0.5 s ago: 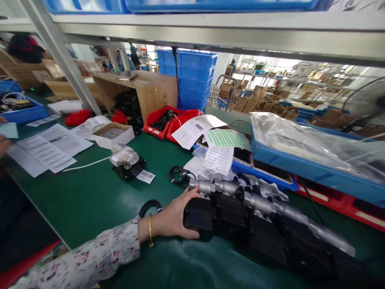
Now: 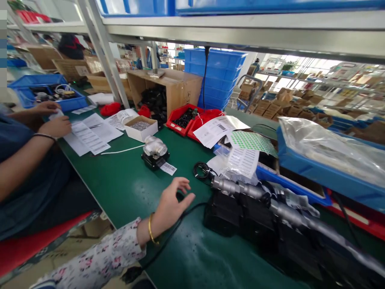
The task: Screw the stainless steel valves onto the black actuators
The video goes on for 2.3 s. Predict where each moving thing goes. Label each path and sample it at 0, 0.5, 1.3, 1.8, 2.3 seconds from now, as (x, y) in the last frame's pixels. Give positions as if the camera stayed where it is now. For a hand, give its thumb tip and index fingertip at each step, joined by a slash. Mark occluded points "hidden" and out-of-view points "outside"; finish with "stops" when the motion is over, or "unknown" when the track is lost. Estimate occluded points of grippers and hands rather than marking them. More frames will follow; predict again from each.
steel valve on black actuator with white wire: (155, 153) (154, 151) (129, 190) (189, 285) outside
black electric screwdriver: hidden outside (223, 175) outside hidden
left hand: (190, 193)/(186, 178) (160, 164)/(149, 149) (135, 210)/(123, 183) outside/(183, 263) outside

